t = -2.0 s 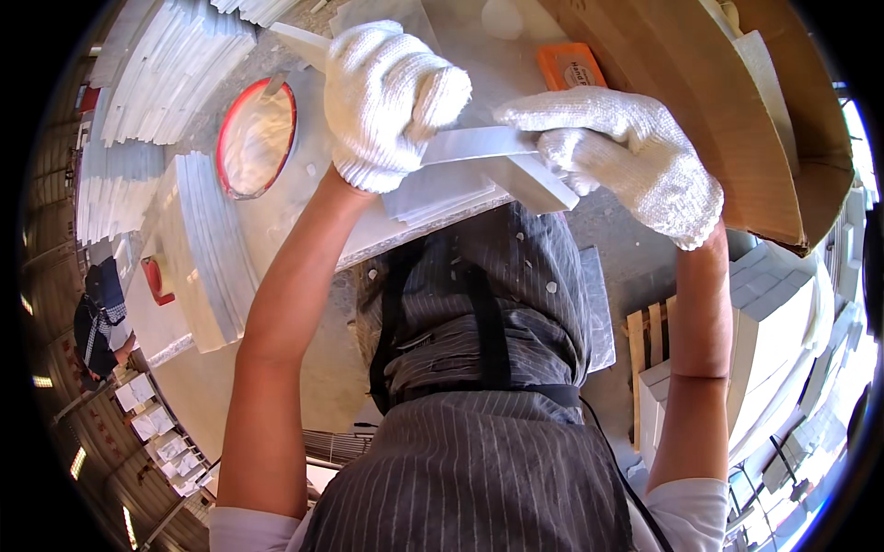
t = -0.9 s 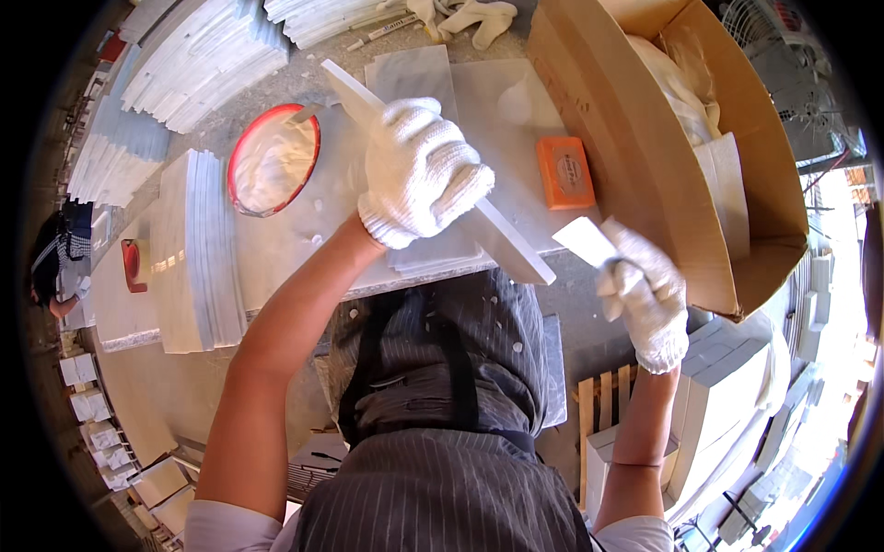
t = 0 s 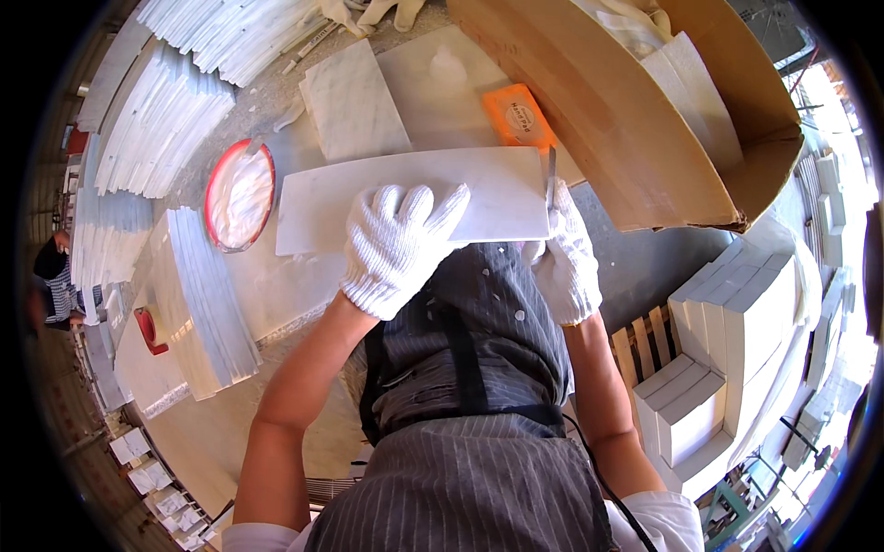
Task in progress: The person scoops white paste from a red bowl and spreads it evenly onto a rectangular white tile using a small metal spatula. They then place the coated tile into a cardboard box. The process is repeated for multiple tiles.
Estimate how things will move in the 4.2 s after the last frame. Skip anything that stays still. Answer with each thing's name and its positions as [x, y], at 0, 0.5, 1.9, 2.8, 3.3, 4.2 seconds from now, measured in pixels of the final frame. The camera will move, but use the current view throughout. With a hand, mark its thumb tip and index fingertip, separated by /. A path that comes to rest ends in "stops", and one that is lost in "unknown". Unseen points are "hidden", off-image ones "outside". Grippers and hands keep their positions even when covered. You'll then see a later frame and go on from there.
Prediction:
white marble tile: [414, 193] [412, 199] [396, 217] [406, 220] [426, 169] [419, 202]
small metal spatula: [551, 179] [542, 216] [504, 168] [516, 222] [580, 218] [591, 236]
left hand: [448, 239]/[462, 192] [436, 245]/[457, 200] [367, 260]/[388, 206] [391, 253]/[405, 207] [430, 159]/[407, 132] [469, 186]/[454, 148]
right hand: [559, 223]/[547, 190] [537, 256]/[532, 216] [507, 213]/[493, 184] [533, 268]/[511, 227] [579, 257]/[559, 223] [575, 265]/[561, 254]

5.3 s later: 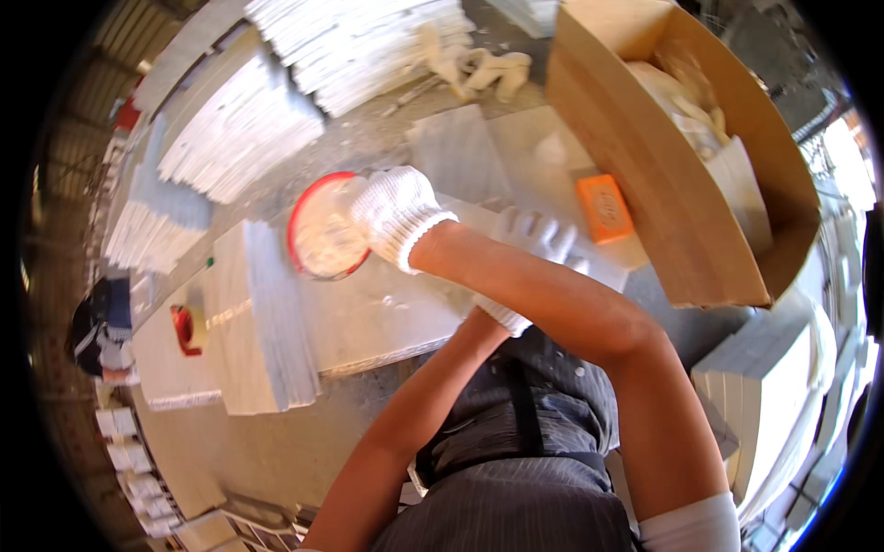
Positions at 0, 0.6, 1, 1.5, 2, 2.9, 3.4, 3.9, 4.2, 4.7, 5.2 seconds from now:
white marble tile: [504, 248] [485, 270] [496, 267] [490, 272] [495, 268] [523, 317] [526, 316] [528, 313] [528, 313] [524, 307] [514, 282]
small metal spatula: [352, 193] [352, 223] stops
orange hand sanding pad: [604, 208] [575, 193] [566, 193] [597, 359] [616, 315] [605, 348] [594, 316] [622, 349] [585, 218] [587, 226] [587, 226]
left hand: [574, 269]/[566, 237] [563, 279]/[554, 263] [567, 275]/[557, 259] [568, 261]/[553, 252] [570, 257]/[549, 254] [576, 270]/[559, 269] [574, 265]/[560, 265] [568, 265]/[557, 268] [573, 245]/[557, 241] [564, 251]/[561, 232] [484, 366]/[467, 343]
right hand: [376, 227]/[374, 214] [569, 226]/[578, 191] [566, 222]/[576, 181] [583, 376]/[628, 335] [601, 324]/[646, 293] [600, 361]/[612, 312] [587, 343]/[604, 291] [621, 369]/[632, 322] [580, 235]/[598, 195] [593, 332]/[573, 307] [567, 378]/[559, 360]

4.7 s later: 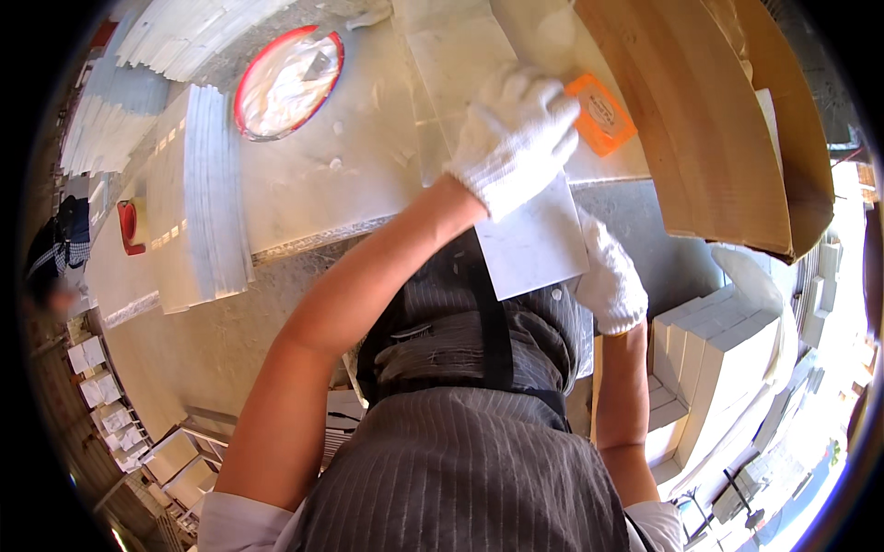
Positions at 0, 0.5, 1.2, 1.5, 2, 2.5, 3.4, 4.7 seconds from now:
white marble tile: [508, 193] [503, 164] [282, 201] [201, 220] [183, 205] [164, 203] stops
grey-veined marble tile: [449, 28] [449, 28] [449, 28] [449, 28] [449, 28] [449, 28] [463, 71] [461, 116]
left hand: [568, 135]/[569, 112] [452, 253]/[434, 224] [250, 232]/[259, 209] [177, 241]/[191, 220] [153, 198]/[169, 187] [149, 189]/[128, 173] [468, 145]/[427, 100] [519, 312]/[534, 262]
right hand: [588, 237]/[566, 206] [550, 286]/[541, 264] [413, 316]/[405, 280] [384, 318]/[377, 316] [404, 303]/[391, 298] [402, 288]/[391, 285] [522, 135]/[535, 105] [562, 204]/[568, 179]

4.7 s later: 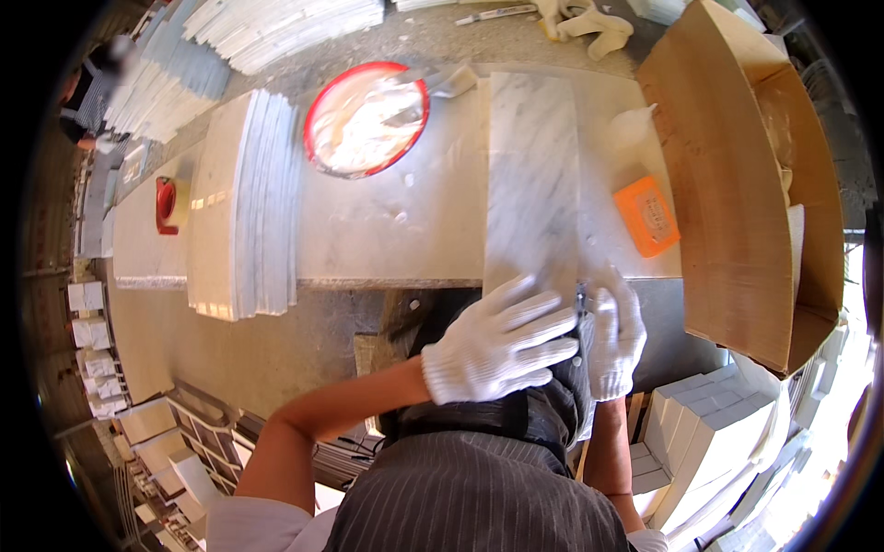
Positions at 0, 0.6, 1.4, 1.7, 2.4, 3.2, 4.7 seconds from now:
grey-veined marble tile: [532, 200] [522, 196] [509, 231] [453, 253] [451, 257] [467, 221] [211, 205]
left hand: [545, 383]/[568, 343] [506, 245]/[463, 214] [451, 308]/[451, 275] [428, 278]/[437, 245] [436, 292]/[431, 276] [424, 225]/[433, 215] [188, 171]/[179, 156]
right hand: [601, 294]/[609, 269] [550, 282]/[562, 254] [503, 278]/[506, 254] [450, 308]/[459, 289] [461, 295]/[462, 280] [522, 209]/[509, 187] [464, 321]/[438, 319]

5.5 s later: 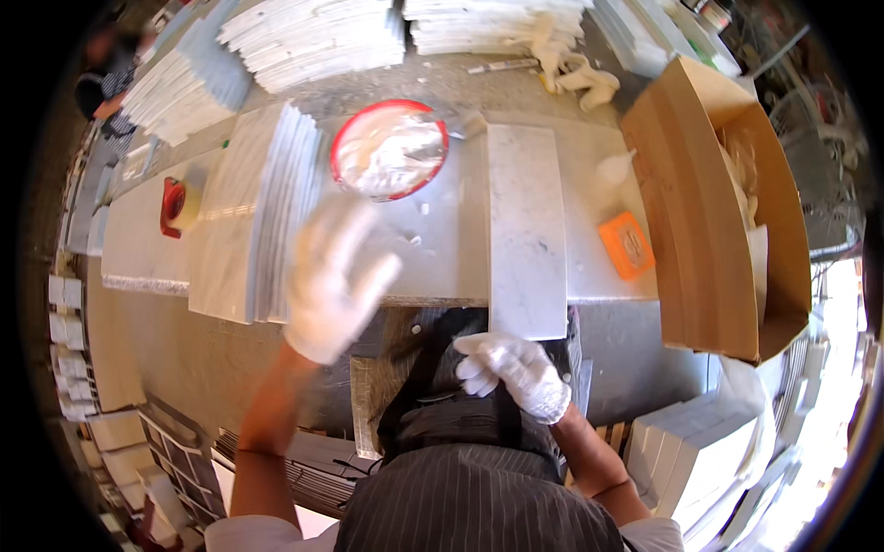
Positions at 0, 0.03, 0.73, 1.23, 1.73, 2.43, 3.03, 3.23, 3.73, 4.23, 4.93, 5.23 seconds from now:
small metal spatula: [425, 153] [425, 153] [425, 153] [425, 153] [425, 153] [425, 153] [419, 157] [420, 158] [428, 161] [569, 199] [594, 173] [628, 209]
small translucent squeeze bottle: [613, 170] [613, 170] [613, 170] [613, 170] [620, 180] [419, 272] [403, 277] [404, 282] [410, 283] [442, 257] [449, 236] [463, 246]
left hand: [390, 262]/[370, 204] [430, 292]/[418, 236] [556, 355]/[581, 294] [537, 382]/[544, 362] [527, 337]/[523, 304] [443, 287]/[419, 251] [427, 293]/[410, 266] [426, 296]/[408, 271] [432, 297]/[414, 271] [457, 275]/[441, 246] [465, 248]/[448, 223] [475, 259]/[462, 234]
right hand: [488, 347]/[462, 342] [509, 344]/[480, 337] [604, 333]/[584, 322] [615, 220]/[645, 198] [598, 191]/[606, 175] [447, 162]/[447, 138] [445, 161]/[449, 153] [444, 161]/[447, 155] [459, 163]/[456, 160] [594, 215]/[590, 209] [606, 209]/[599, 192] [612, 246]/[593, 228]

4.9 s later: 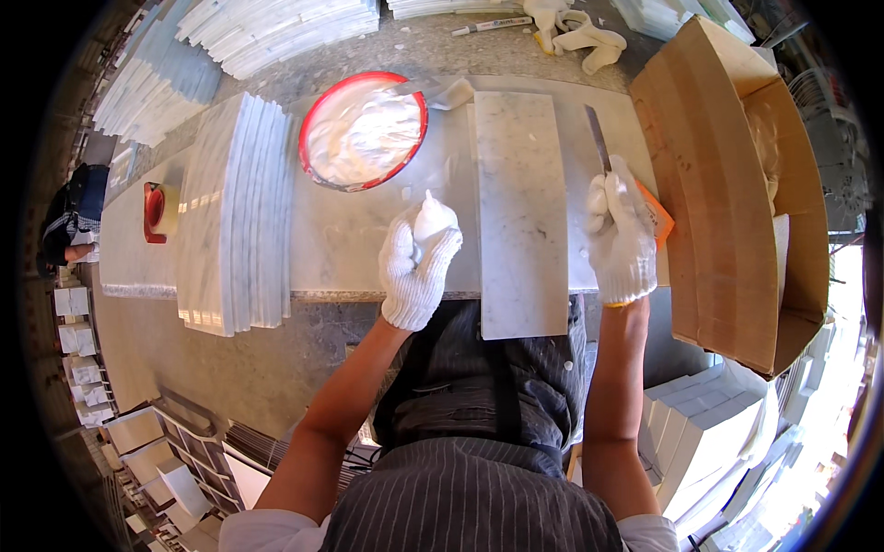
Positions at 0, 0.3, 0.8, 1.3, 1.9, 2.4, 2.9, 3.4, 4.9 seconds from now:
small metal spatula: [599, 142] [640, 189] [594, 147] [629, 152] [555, 156] [545, 147] [551, 152] [551, 145] [586, 165]
small translucent squeeze bottle: [434, 221] [449, 231] [463, 229] [462, 229] [462, 229] [462, 230] [461, 230] [461, 228] [485, 129]
left hand: [453, 233]/[432, 205] [465, 244]/[449, 217] [476, 245]/[460, 212] [478, 246]/[460, 212] [477, 246]/[461, 213] [482, 245]/[463, 214] [476, 244]/[462, 215] [476, 244]/[462, 214] [473, 137]/[471, 118]
right hand: [615, 185]/[606, 164] [621, 232]/[598, 209] [591, 193]/[571, 177] [603, 180]/[589, 163] [570, 181]/[573, 152] [549, 171]/[546, 146] [559, 171]/[550, 143] [561, 169]/[551, 145] [587, 197]/[595, 172]

